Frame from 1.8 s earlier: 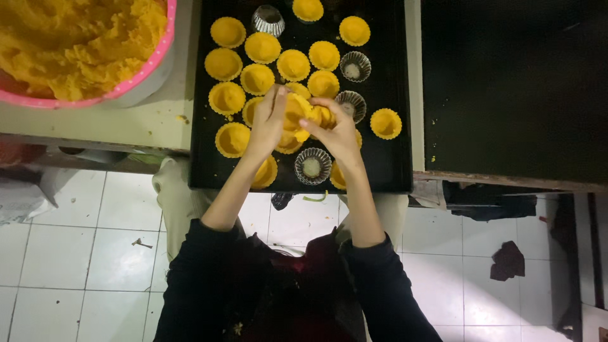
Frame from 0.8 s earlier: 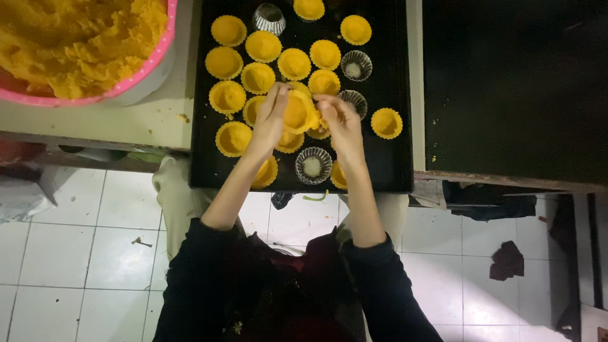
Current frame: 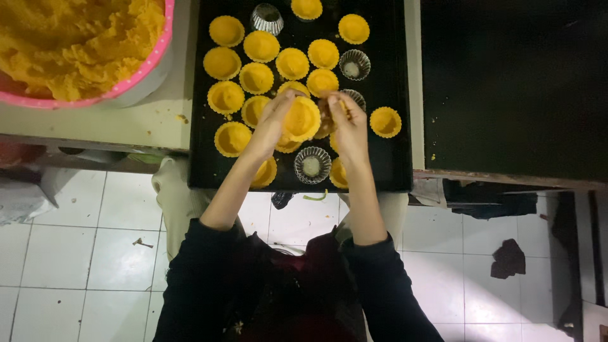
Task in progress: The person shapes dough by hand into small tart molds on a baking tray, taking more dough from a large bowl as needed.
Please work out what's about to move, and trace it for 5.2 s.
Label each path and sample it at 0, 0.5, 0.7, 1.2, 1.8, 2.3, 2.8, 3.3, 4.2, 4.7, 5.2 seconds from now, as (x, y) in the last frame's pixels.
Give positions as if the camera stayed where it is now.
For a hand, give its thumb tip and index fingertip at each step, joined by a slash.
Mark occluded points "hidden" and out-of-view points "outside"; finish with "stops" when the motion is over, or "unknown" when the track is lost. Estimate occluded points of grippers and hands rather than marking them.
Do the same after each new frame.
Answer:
dough-lined fluted tart mold: (300, 119) (296, 108) (293, 106) (297, 108) (296, 107) (295, 107) (307, 116) (318, 124) stops
lump of yellow dough: (336, 110) (412, 112) (355, 60) hidden hidden hidden hidden hidden hidden hidden hidden
left hand: (292, 95)/(310, 101) (304, 109)/(305, 101) (300, 114)/(300, 105) (305, 109)/(305, 97) (305, 108)/(300, 90) (301, 105)/(301, 92) (319, 123)/(319, 104) (311, 125)/(320, 104) (309, 121)/(320, 106) stops
right hand: (332, 103)/(326, 99) (441, 111)/(420, 95) (352, 98)/(356, 60) (364, 90)/(342, 82) (344, 107)/(331, 104) (342, 109)/(333, 105) (327, 113)/(326, 104) (323, 112)/(326, 119) (323, 115)/(329, 116) stops

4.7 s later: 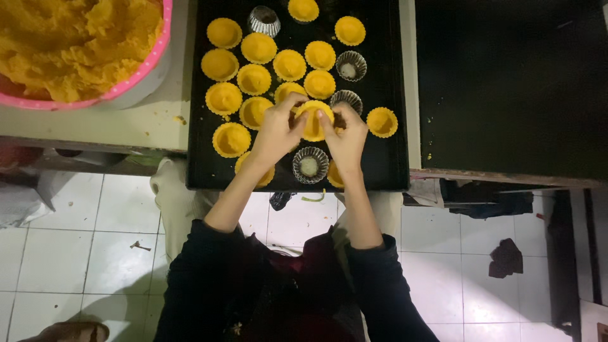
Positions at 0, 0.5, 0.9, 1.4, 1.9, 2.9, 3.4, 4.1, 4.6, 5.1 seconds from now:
dough-lined fluted tart mold: (314, 121) (312, 123) (311, 123) (312, 127) (311, 128) (314, 125) (314, 124) (304, 118) (301, 127) (308, 136)
left hand: (305, 117)/(310, 106) (304, 117)/(312, 107) (306, 118)/(314, 107) (306, 120)/(318, 108) (306, 123)/(321, 110) (308, 119)/(320, 104) (305, 120)/(313, 98) (306, 119)/(308, 107) (304, 125)/(311, 117) (318, 139)/(317, 137)
right hand: (320, 114)/(326, 116) (317, 116)/(324, 114) (319, 116)/(326, 115) (313, 120)/(322, 114) (316, 120)/(323, 116) (318, 116)/(321, 116) (320, 115)/(324, 119) (299, 131)/(318, 96) (318, 126)/(321, 105) (328, 115)/(319, 116)

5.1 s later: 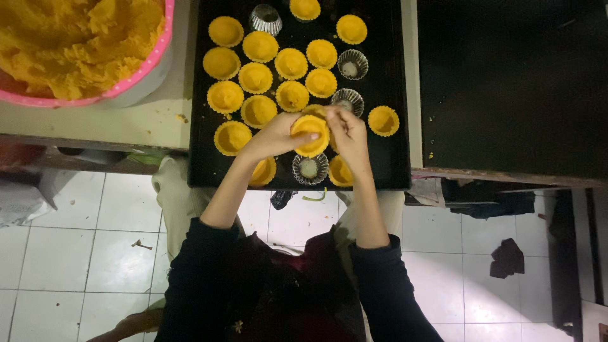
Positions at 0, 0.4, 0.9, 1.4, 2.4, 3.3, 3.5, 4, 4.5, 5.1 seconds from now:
dough-lined fluted tart mold: (310, 135) (307, 142) (304, 159) (310, 141) (305, 124) (302, 121) (301, 119) (306, 124) (303, 127) (298, 125)
left hand: (319, 138)/(318, 136) (316, 144)/(304, 149) (314, 161)/(301, 161) (318, 129)/(321, 135) (297, 104)/(304, 102) (294, 100)/(306, 106) (292, 100)/(305, 109) (302, 104)/(309, 103) (304, 105)/(310, 109) (295, 101)/(305, 111)
right hand: (330, 115)/(321, 115) (310, 138)/(311, 123) (314, 148)/(312, 139) (336, 120)/(327, 117) (325, 120)/(321, 120) (302, 132)/(318, 116) (305, 131)/(316, 113) (332, 119)/(322, 126) (339, 116)/(322, 127) (306, 133)/(314, 121)

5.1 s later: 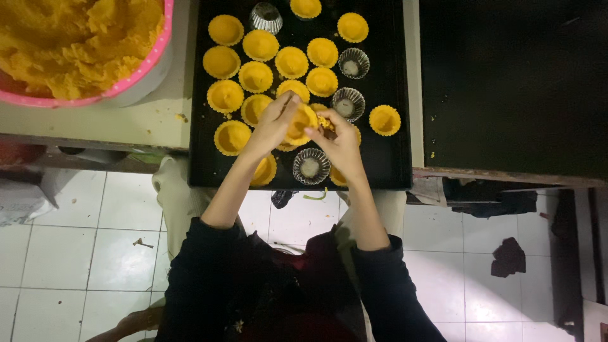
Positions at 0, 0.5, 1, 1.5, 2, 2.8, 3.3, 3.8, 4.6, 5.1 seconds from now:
dough-lined fluted tart mold: (298, 124) (305, 130) (301, 130) (303, 134) (302, 140) (303, 142) (301, 144) stops
left hand: (296, 100)/(306, 110) (307, 107)/(319, 108) (303, 102)/(304, 102) (309, 111)/(307, 121) (308, 118)/(311, 122) (315, 98)/(314, 105) (316, 96)/(316, 108) (318, 98)/(315, 109) (319, 97)/(320, 110) (314, 92)/(321, 109)
right hand: (307, 133)/(315, 121) (331, 117)/(321, 117) (311, 125)/(319, 118) (314, 129)/(318, 123) (309, 130)/(313, 124) (301, 131)/(311, 128) (299, 134)/(309, 130) (302, 136)/(309, 135) (295, 138)/(306, 136) (301, 134)/(311, 133)

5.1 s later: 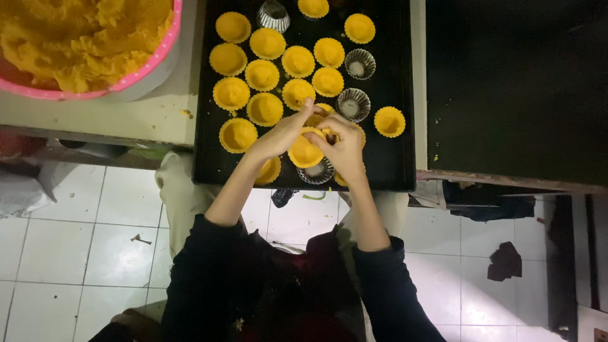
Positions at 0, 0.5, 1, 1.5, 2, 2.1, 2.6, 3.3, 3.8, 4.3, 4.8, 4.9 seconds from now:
dough-lined fluted tart mold: (307, 147) (308, 145) (310, 143) (310, 141) (308, 143) (305, 145) (306, 146) (309, 142) (310, 142) (312, 138) (306, 129) (303, 130)
left hand: (324, 93)/(328, 109) (325, 98)/(328, 110) (319, 90)/(327, 106) (322, 90)/(335, 110) (318, 90)/(331, 108) (324, 93)/(330, 109) (326, 95)/(328, 111) (321, 96)/(328, 109) (320, 93)/(335, 109) (306, 95)/(332, 111) (303, 90)/(318, 106) (299, 88)/(318, 111)
right hand: (307, 134)/(317, 134) (310, 132)/(320, 134) (313, 130)/(323, 133) (312, 131)/(323, 132) (310, 130)/(319, 131) (307, 134)/(317, 133) (305, 136)/(317, 133) (314, 131)/(322, 132) (310, 129)/(320, 136) (316, 127)/(324, 129) (306, 137)/(316, 113) (311, 136)/(316, 119)

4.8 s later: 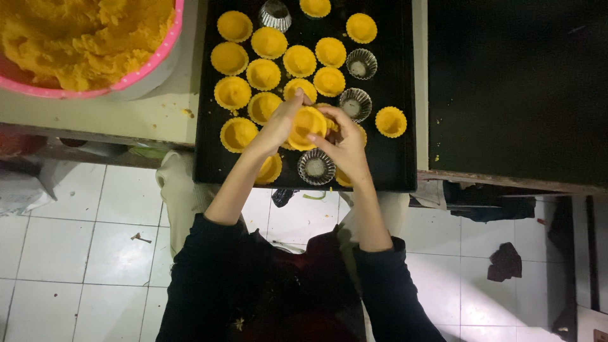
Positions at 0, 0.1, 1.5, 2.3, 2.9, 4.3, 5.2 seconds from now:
dough-lined fluted tart mold: (307, 128) (304, 129) (301, 162) (312, 139) (307, 141) (310, 142) (305, 138)
small yellow dough scraps: (332, 125) (332, 126) (330, 144) (344, 120) (336, 134) hidden (336, 133)
left hand: (304, 89)/(320, 106) (301, 88)/(319, 111) (318, 109)/(320, 129) (321, 117)/(320, 127) (310, 115)/(319, 135) (318, 119)/(323, 124) (315, 113)/(313, 125)
right hand: (307, 137)/(317, 113) (312, 135)/(317, 119) (310, 154)/(310, 151) (350, 114)/(332, 122) (320, 138)/(319, 133) (329, 126)/(328, 143) (319, 137)/(319, 130)

